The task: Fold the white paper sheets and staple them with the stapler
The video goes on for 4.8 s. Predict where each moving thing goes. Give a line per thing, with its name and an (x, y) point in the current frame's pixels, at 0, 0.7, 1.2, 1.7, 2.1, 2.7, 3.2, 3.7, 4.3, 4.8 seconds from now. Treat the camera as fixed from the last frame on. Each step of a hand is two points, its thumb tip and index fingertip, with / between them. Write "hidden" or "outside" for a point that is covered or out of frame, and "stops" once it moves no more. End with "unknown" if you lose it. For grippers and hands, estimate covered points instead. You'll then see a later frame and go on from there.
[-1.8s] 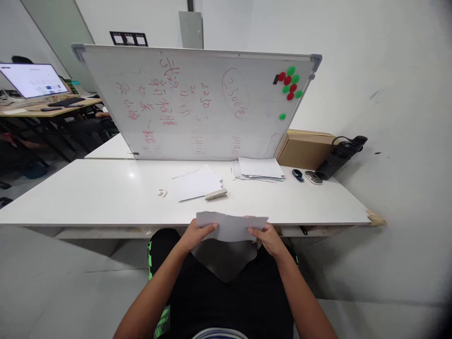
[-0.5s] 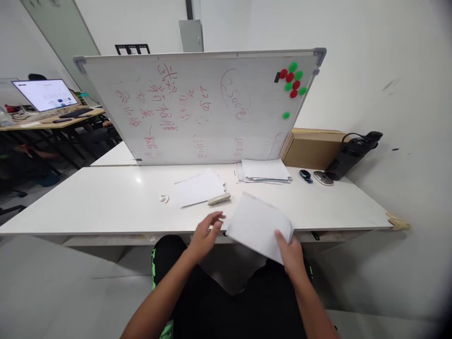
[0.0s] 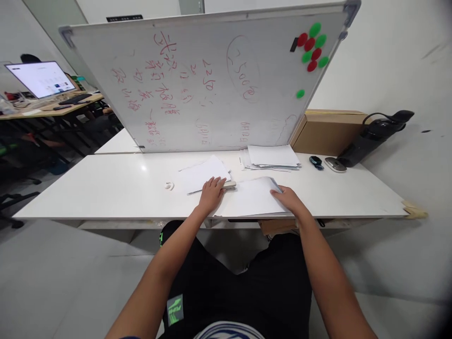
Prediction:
left hand: (223, 189)/(225, 179) (222, 189)/(224, 180) (223, 190)/(225, 180) (223, 190)/(225, 181) (223, 190)/(224, 182) (227, 188)/(226, 177) (252, 164)/(245, 159) (246, 171)/(239, 169) (247, 174)/(240, 171) (248, 177)/(241, 169)

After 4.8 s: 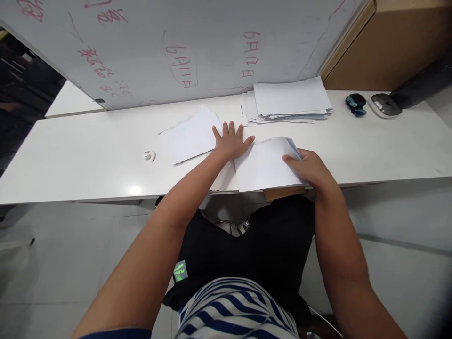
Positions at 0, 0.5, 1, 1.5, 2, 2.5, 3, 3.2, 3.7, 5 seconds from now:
folded white paper sheets: (266, 164) (265, 165) (264, 166) (265, 166) (265, 165) (265, 167) (264, 172) (266, 170) (265, 169) (238, 195)
beige stapler: hidden hidden hidden hidden hidden hidden (213, 153) (231, 154) (230, 153) (225, 152)
right hand: (285, 157)/(285, 156) (284, 157)/(285, 156) (285, 157)/(283, 156) (286, 157)/(283, 158) (285, 158)/(285, 158) (287, 158)/(285, 160) (289, 165)/(289, 165) (287, 166)/(290, 164) (287, 166)/(290, 164) (279, 193)/(268, 176)

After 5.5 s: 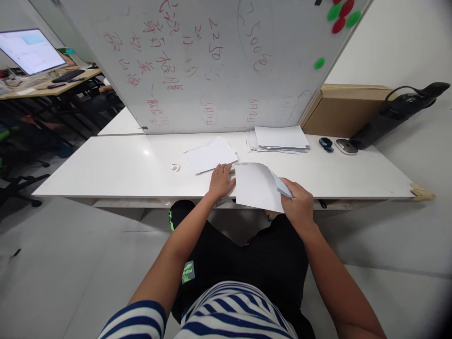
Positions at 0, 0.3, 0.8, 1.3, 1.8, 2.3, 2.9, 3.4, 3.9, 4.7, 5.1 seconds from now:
folded white paper sheets: (258, 186) (253, 191) (251, 194) (251, 206) (275, 177) (270, 179) (292, 130) (282, 136) stops
left hand: (234, 179)/(230, 165) (232, 179)/(230, 165) (231, 179)/(230, 164) (235, 178)/(231, 164) (235, 177)/(231, 164) (229, 175)/(231, 165) (230, 175)/(231, 166) (230, 176)/(232, 167) (230, 176)/(232, 168) (236, 179)/(232, 174) (236, 180)/(233, 173)
right hand: (284, 192)/(276, 179) (276, 194)/(272, 184) (276, 198)/(269, 186) (277, 214)/(266, 199) (294, 179)/(295, 176) (287, 179)/(288, 179) (305, 131)/(309, 131) unknown

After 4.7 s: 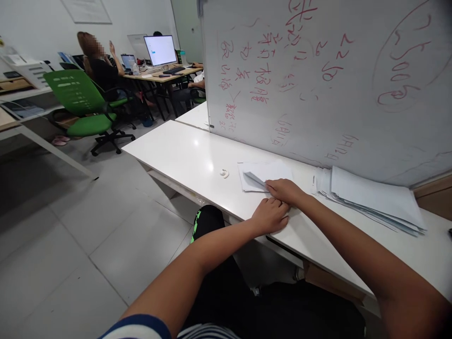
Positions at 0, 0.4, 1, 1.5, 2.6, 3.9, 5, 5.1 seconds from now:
beige stapler: hidden hidden (294, 211) (322, 226) stops
white paper sheets: (263, 177) (263, 176) (365, 244) (386, 271) (386, 271) (386, 271) (385, 259) (385, 260)
white paper sheet: hidden hidden (266, 178) (273, 175) (276, 179) (275, 179) (370, 260) (372, 258)
left hand: (288, 218)/(286, 209) (289, 219)/(286, 207) (292, 217)/(290, 200) (260, 191)/(256, 178) (253, 179)/(252, 174) (254, 182)/(248, 185) (325, 252)/(328, 247) (326, 257)/(329, 248)
right hand: (267, 187)/(267, 187) (277, 183)/(278, 184) (372, 267)/(366, 255) (333, 291)/(361, 286) (359, 288)/(378, 277) (422, 307)/(414, 288) stops

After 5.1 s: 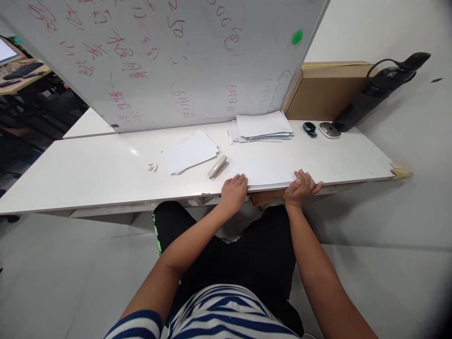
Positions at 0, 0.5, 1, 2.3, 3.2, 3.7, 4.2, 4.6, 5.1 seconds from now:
white paper sheets: (270, 167) (270, 177) (258, 216) (273, 134) (274, 132) (272, 133) (272, 133) (206, 168) (206, 172)
left hand: (248, 187)/(249, 180) (240, 198)/(249, 190) (234, 227)/(238, 209) (225, 164)/(220, 155) outside unknown
right hand: (299, 181)/(295, 173) (307, 186)/(296, 182) (271, 218)/(269, 214) (284, 152)/(287, 148) (286, 152)/(288, 145) (287, 150)/(288, 144) (289, 150)/(288, 143) (233, 164)/(233, 162) (224, 168)/(228, 163)

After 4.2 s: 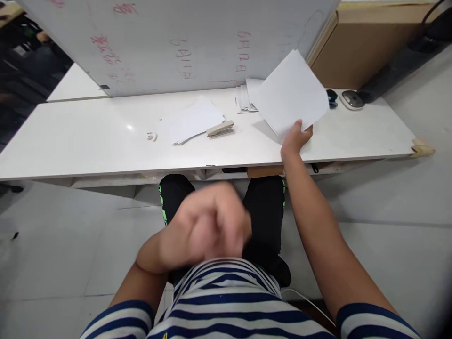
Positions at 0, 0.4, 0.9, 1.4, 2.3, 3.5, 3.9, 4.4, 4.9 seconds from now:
white paper sheets: (290, 95) (219, 125) (219, 133) (229, 132) (230, 136) (266, 124) (255, 132) stops
left hand: (219, 186)/(239, 190) (200, 130)/(197, 121) (199, 133)/(199, 126) (211, 130)/(212, 130) (214, 129)/(215, 131) (214, 133)/(216, 124) stops
right hand: (305, 119)/(304, 111) (243, 129)/(242, 128) (232, 135)/(235, 131) (238, 135)/(240, 134) (242, 134)/(241, 136) (275, 131)/(279, 131) (268, 136)/(272, 135) stops

